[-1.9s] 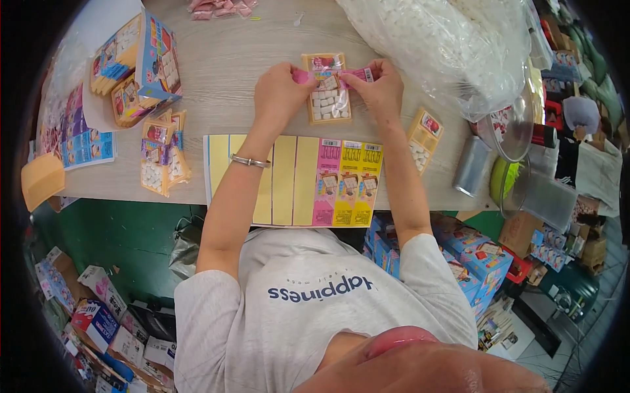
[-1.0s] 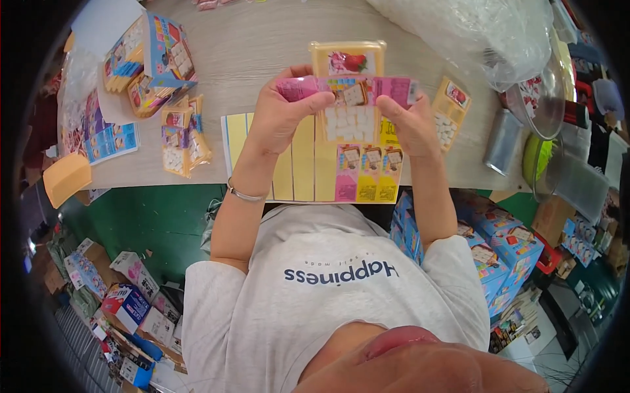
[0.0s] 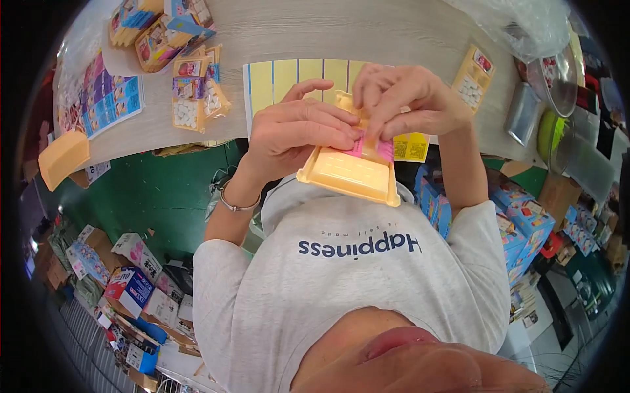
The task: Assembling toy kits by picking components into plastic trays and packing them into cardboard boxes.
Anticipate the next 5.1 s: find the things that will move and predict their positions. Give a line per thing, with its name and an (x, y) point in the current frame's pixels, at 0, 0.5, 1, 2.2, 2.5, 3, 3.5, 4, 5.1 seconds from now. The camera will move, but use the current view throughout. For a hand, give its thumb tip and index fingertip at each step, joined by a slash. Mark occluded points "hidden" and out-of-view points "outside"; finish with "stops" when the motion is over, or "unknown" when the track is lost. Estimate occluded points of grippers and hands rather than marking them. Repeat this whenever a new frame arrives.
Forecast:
filled yellow candy tray: (354, 157) (330, 147) (200, 83) (192, 80) stops
pink label strip: (368, 148) (331, 132) (195, 79) (189, 74) stops
filled yellow candy tray: (474, 80) (474, 80) (474, 80) (392, 15) (378, 23) (378, 23) (378, 23) (369, 27) (360, 29)
pink label strip: (379, 112) (379, 112) (379, 112) (379, 112) (379, 112) (369, 119) (432, 204) (417, 106) (365, 20)
yellow label backing sheet: (333, 106) (333, 106) (333, 106) (334, 114) (331, 116) (330, 115) (340, 119) (329, 109) (329, 109)
left hand: (345, 151)/(351, 144) (325, 156)/(314, 135) (180, 85)/(160, 85) (376, 107)/(367, 66) (357, 80)/(351, 65) (357, 71)/(352, 64) (352, 66)/(347, 60) (373, 47)/(385, 1) (350, 18)/(335, 22)
right hand: (387, 145)/(381, 133) (360, 120)/(357, 101) (189, 97)/(209, 96) (389, 27)/(395, 5) (378, 63)/(376, 41) (378, 86)/(368, 72) (499, 213)/(498, 205) (460, 66)/(476, 51) (381, 25)/(407, 23)

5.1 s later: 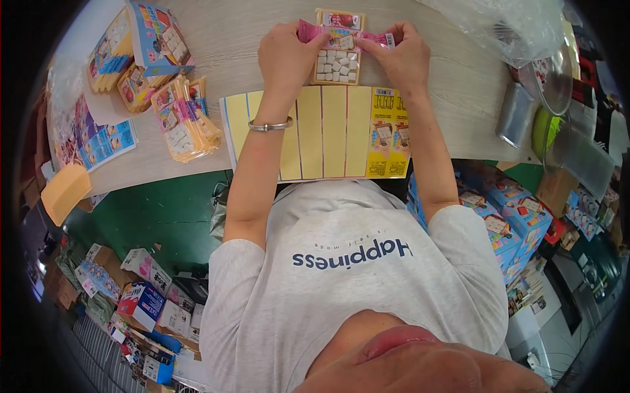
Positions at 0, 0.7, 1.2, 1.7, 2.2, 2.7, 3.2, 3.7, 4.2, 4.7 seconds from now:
filled yellow candy tray: (339, 48) (355, 51) (335, 64) (325, 197) (313, 197) (175, 134) (176, 118) (329, 59) (350, 41) (140, 52)
pink label strip: (342, 40) (359, 49) (356, 77) (352, 174) (331, 174) (182, 115) (190, 111) (179, 96) (164, 76) (145, 46)
stack of labeled candy trays: (187, 121) (187, 121) (187, 121) (187, 121) (187, 121) (187, 121) (190, 119) (335, 34) (347, 21) (155, 45)
left hand: (328, 36)/(313, 40) (336, 51)/(322, 30) (320, 86)/(305, 62) (318, 177)/(325, 180) (315, 195)/(317, 185) (148, 127)/(168, 125) (177, 123)/(182, 116) (357, 76)/outside (369, 55)/outside (88, 124)/(88, 98)
right hand: (361, 39)/(388, 34) (374, 52)/(375, 39) (344, 85)/(352, 73) (360, 182)/(351, 166) (336, 171)/(329, 138) (185, 127)/(199, 113) (181, 137)/(194, 106) (332, 80)/(336, 18) (336, 69)/(332, 25) (166, 28)/(166, 5)

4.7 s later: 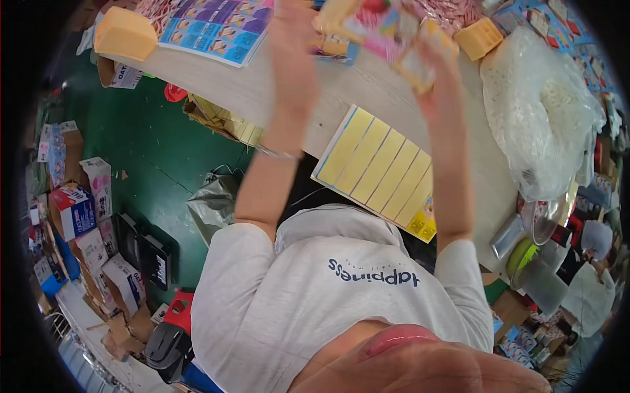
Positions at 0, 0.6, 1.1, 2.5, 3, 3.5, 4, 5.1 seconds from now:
filled yellow candy tray: (386, 31) (327, 11) (428, 96) (429, 116) (428, 113) (426, 104) (412, 104) (416, 114)
pink label strip: (388, 31) (316, 14) (423, 94) hidden hidden hidden (399, 114) (410, 111)
stack of labeled candy trays: (388, 37) (330, 16) (428, 103) (425, 126) (425, 125) (427, 115) (412, 113) (413, 122)
blue cardboard display box: (330, 39) (330, 28) (406, 93) (412, 109) (405, 98) (405, 88) (404, 80) (415, 96)
left hand: (315, 12)/outside (289, 10)/(301, 12) (375, 78)/(380, 76) (417, 123)/(435, 86) (429, 141)/(457, 82) (445, 133)/(451, 72) (437, 93)/(442, 50) (405, 53)/(402, 41)
right hand: (416, 44)/(410, 26) outside (443, 90)/(440, 88) (446, 130)/(451, 126) (452, 125)/(467, 111) (451, 116)/(462, 103) (456, 79)/(465, 66) (459, 94)/(471, 77)

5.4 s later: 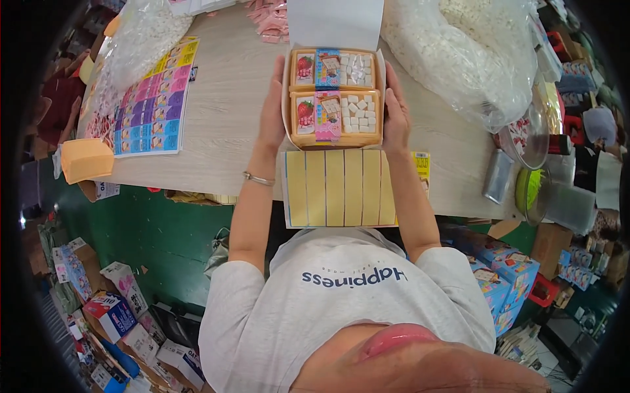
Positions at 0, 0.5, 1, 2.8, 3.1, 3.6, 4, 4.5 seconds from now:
blue cardboard display box: (334, 96) (336, 96) (339, 97) (331, 119) (331, 122) (339, 91) stops
left hand: (276, 77)/(285, 57) (318, 86)/(306, 54) (303, 81)/(309, 61) (288, 146)/(299, 126) (288, 143)/(307, 132) (292, 116)/(307, 100) (326, 123)/(325, 81) (317, 113)/(305, 89)
right hand: (391, 87)/(386, 62) (363, 83)/(369, 54) (373, 62)/(380, 44) (371, 132)/(357, 114) (370, 140)/(357, 123) (373, 105)/(363, 95) (376, 122)/(367, 93) (367, 108)/(375, 90)

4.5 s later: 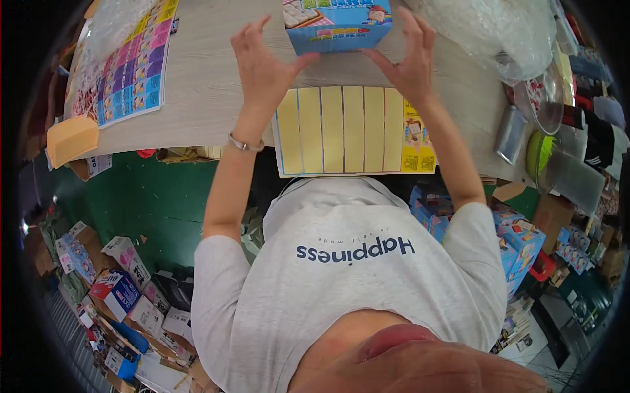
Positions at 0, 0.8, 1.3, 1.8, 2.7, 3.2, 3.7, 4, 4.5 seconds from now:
blue cardboard display box: (337, 22) (334, 37) (339, 39) (343, 34) outside (438, 24) outside (409, 380) (371, 249)
yellow label backing sheet: (354, 131) (354, 131) (354, 131) (354, 131) (354, 131) (354, 131) (359, 101) (365, 107) hidden
left hand: (309, 46)/(295, 19) (290, 19)/(278, 15) (314, 24)/outside (328, 37)/(316, 26) outside (368, 27)/(342, 0) (364, 143)/(394, 108) (362, 132)/(397, 96) (495, 244)/(497, 224)
right hand: (368, 41)/(378, 20) (394, 20)/(395, 19) (403, 37)/(406, 26) (375, 52)/(371, 25) (327, 49)/outside (445, 104)/(477, 51) outside (394, 384)/(412, 378) (367, 257)/(363, 252)

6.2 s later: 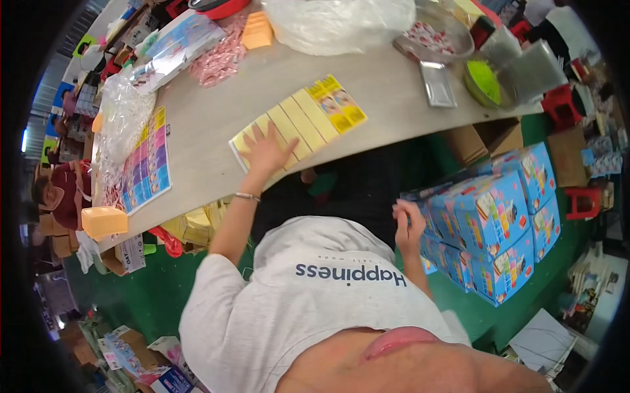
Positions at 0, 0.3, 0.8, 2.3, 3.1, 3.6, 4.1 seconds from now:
yellow label backing sheet: (298, 126) (304, 134) (292, 140) (305, 146) stops
empty yellow compartment tray: hidden hidden hidden (283, 82) (263, 74) stops
empty yellow compartment tray: hidden hidden hidden (266, 29) (228, 122) (225, 118) (221, 120)
empty yellow compartment tray: hidden hidden hidden hidden (256, 44) (242, 99) (243, 106)
left hand: (303, 140)/(279, 118) (303, 148)/(279, 121) (293, 147)/(264, 127) (248, 27)/(249, 30) (224, 132)/(214, 123) (232, 117)/(224, 103) (248, 114)/(240, 96)
right hand: (400, 216)/(400, 209) (314, 125)/(315, 98) (287, 77)/(291, 61) (299, 110)/(297, 107) (258, 32)/(264, 34) (252, 101)/(252, 99) (261, 29)/(267, 30)

